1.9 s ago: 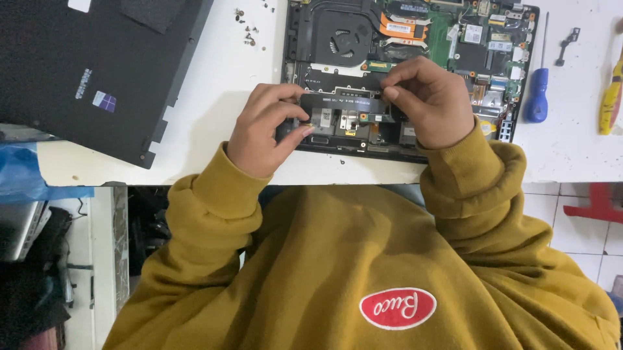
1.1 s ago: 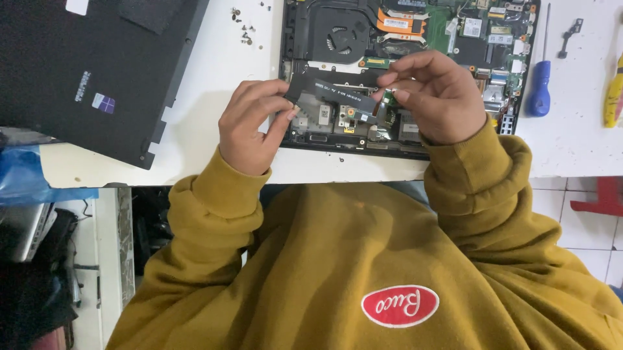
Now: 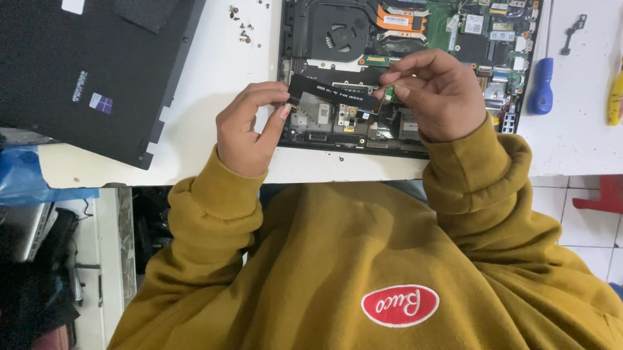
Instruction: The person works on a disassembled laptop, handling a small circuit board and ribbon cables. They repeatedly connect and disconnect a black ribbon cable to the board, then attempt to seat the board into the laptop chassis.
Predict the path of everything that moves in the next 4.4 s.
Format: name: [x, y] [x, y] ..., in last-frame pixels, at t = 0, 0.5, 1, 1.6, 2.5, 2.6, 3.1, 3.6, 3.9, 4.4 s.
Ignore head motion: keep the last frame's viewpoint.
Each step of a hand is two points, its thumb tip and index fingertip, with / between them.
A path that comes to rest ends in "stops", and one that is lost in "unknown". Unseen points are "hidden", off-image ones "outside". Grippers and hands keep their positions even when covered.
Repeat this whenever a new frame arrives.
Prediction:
black ribbon cable with small green circuit board: [339, 95] [338, 94] [338, 95] [340, 96] [344, 101] [347, 103] [359, 111] [359, 109] [349, 113] [356, 111]
left hand: [283, 104]/[285, 96] [286, 108]/[285, 94] [286, 108]/[289, 101] [286, 111]/[289, 101] [291, 82]/[288, 72] [296, 79]/[293, 71] [331, 87]/[318, 51] [338, 139]/[338, 117] [316, 121]/[332, 113] [345, 155]/[339, 126]
right hand: [396, 90]/[399, 71] [398, 89]/[401, 70] [397, 87]/[400, 71] [396, 85]/[401, 72] [392, 116]/[387, 96] [388, 124]/[381, 103] [369, 147]/[364, 118] [355, 150]/[363, 116] [350, 158]/[356, 118] [358, 150]/[367, 109]

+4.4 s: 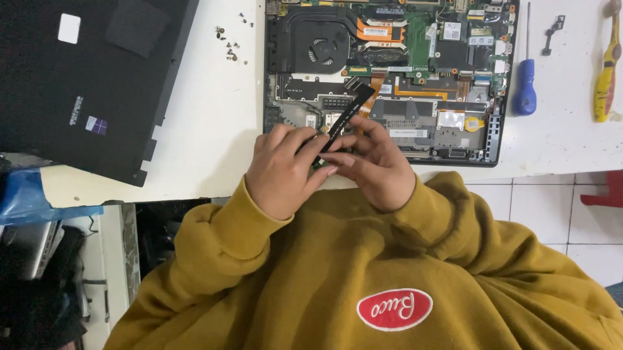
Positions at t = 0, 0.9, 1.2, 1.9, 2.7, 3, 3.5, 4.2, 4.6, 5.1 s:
black ribbon cable with small green circuit board: [341, 122] [336, 124] [334, 131] [329, 123] [326, 129] [326, 129] [320, 130] [303, 123] stops
left hand: [332, 166]/[325, 138] [295, 134]/[308, 119] [297, 143]/[306, 129] [299, 139]/[300, 119] [282, 128]/[278, 118] [285, 133]/[285, 113] [288, 132]/[285, 107] [275, 128]/[277, 115] stops
right hand: [346, 161]/[352, 120] [394, 132]/[394, 98] [395, 129]/[391, 110] [385, 129]/[384, 112] [378, 131]/[380, 113] [367, 135]/[369, 117] [340, 114]/[333, 99] [315, 129]/[314, 109] stops

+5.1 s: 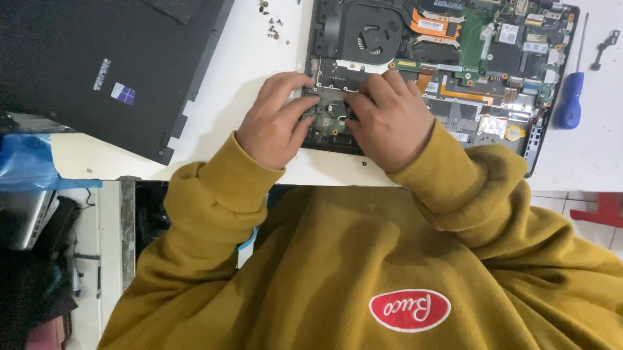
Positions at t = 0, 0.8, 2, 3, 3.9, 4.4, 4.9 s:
black ribbon cable with small green circuit board: [340, 114] [335, 111] [361, 116] [356, 114] [369, 120] stops
thin black wire: [348, 94] [348, 94] [348, 94] [342, 94] [364, 92] [380, 98] [384, 107]
left hand: [310, 113]/[315, 103] [307, 112]/[315, 102] [313, 114]/[324, 101] [322, 105]/[338, 101] [333, 114]/[340, 103] stops
right hand: [354, 122]/[352, 100] [351, 115]/[345, 96] [402, 118]/[409, 103] [361, 87]/[331, 79] [371, 64]/[368, 62] [406, 75]/[395, 77] [428, 104]/[418, 103]

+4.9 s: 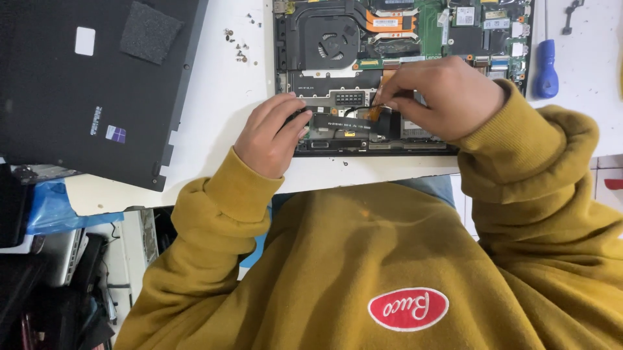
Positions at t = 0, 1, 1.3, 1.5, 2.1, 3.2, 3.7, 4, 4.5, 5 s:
black ribbon cable with small green circuit board: [341, 123] [328, 141] [297, 119] [310, 99] [343, 112] [344, 119] [343, 113] [339, 99] [335, 85] [343, 105]
thin black wire: [355, 109] [345, 108] [342, 118] [348, 116] [351, 121] [350, 116] [350, 117] [351, 115] stops
left hand: [303, 121]/[307, 115] [292, 137]/[297, 133] [255, 135]/[256, 121] [269, 123]/[270, 110] [303, 116]/[310, 110] [306, 120]/[309, 115] [305, 112]/[313, 107] [303, 103]/[305, 94] [299, 99]/[298, 83] [309, 110]/[312, 100]
right hand: [394, 99]/[385, 100] [361, 79]/[356, 84] [370, 85]/[371, 88] [377, 104]/[379, 106] [390, 111]/[387, 113] [386, 106]/[380, 106] [394, 117]/[389, 121] [394, 114]/[389, 118] [395, 112]/[390, 115] [394, 103]/[387, 103]

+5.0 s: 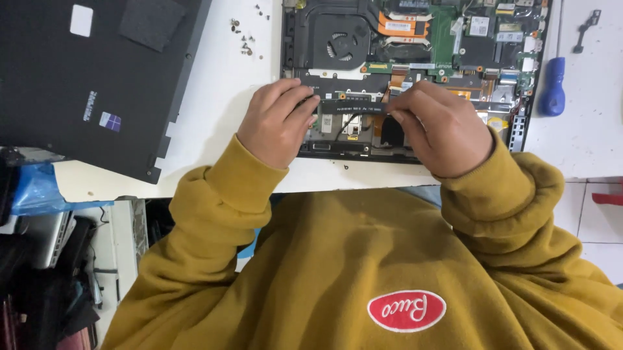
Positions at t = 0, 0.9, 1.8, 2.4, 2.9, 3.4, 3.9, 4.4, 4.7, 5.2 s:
black ribbon cable with small green circuit board: [348, 107] [351, 109] [349, 110] [350, 116] [353, 114] [352, 113] [353, 114] [350, 99] [347, 96] [343, 90]
left hand: [312, 110]/[316, 99] [315, 117]/[316, 105] [318, 117]/[318, 106] [314, 120]/[317, 110] [318, 119]/[315, 108] [318, 119]/[314, 107] [317, 118]/[316, 108] [308, 109]/[309, 93] [304, 105]/[304, 89] [303, 104]/[303, 91]
right hand: [401, 110]/[393, 109] [389, 147]/[388, 145] [396, 139]/[393, 134] [378, 161]/[375, 152] [380, 158]/[376, 150] [383, 157]/[377, 150] [379, 161]/[375, 154] stops

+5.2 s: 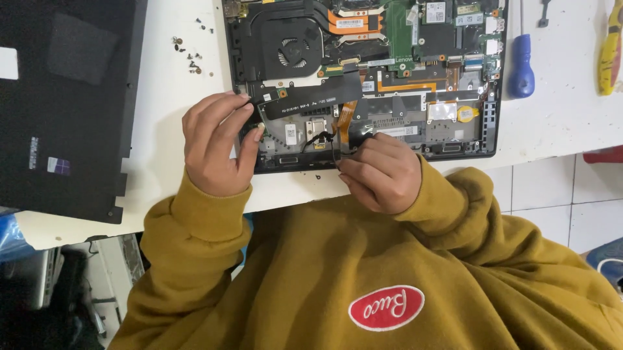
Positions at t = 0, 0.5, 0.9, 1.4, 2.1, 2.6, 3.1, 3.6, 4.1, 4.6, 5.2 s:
black ribbon cable with small green circuit board: [297, 103] [295, 103] [293, 100] [300, 106] [298, 107] [290, 99] [269, 96] [253, 82] [271, 81] [307, 104] [307, 103]
thin black wire: [324, 134] [323, 131] [322, 129] [320, 132] [316, 128] [299, 123] [299, 123] [299, 123] hidden hidden hidden
left hand: [257, 123]/[253, 110] [254, 122]/[251, 111] [255, 121]/[251, 111] [262, 123]/[260, 117] [263, 123]/[261, 118] [254, 119]/[252, 112] [229, 122]/[224, 114] [217, 118]/[212, 110] [235, 113]/[228, 105] [273, 120]/[266, 116] [275, 117]/[265, 115]
right hand: [345, 175]/[340, 167] [347, 167]/[339, 155] [353, 159]/[341, 136] [355, 164]/[343, 149] [367, 134]/[357, 124] [359, 147]/[353, 135] [357, 148]/[351, 137] [333, 146]/[326, 124] [304, 150]/[295, 139] [310, 156]/[299, 151] [306, 156]/[295, 148]

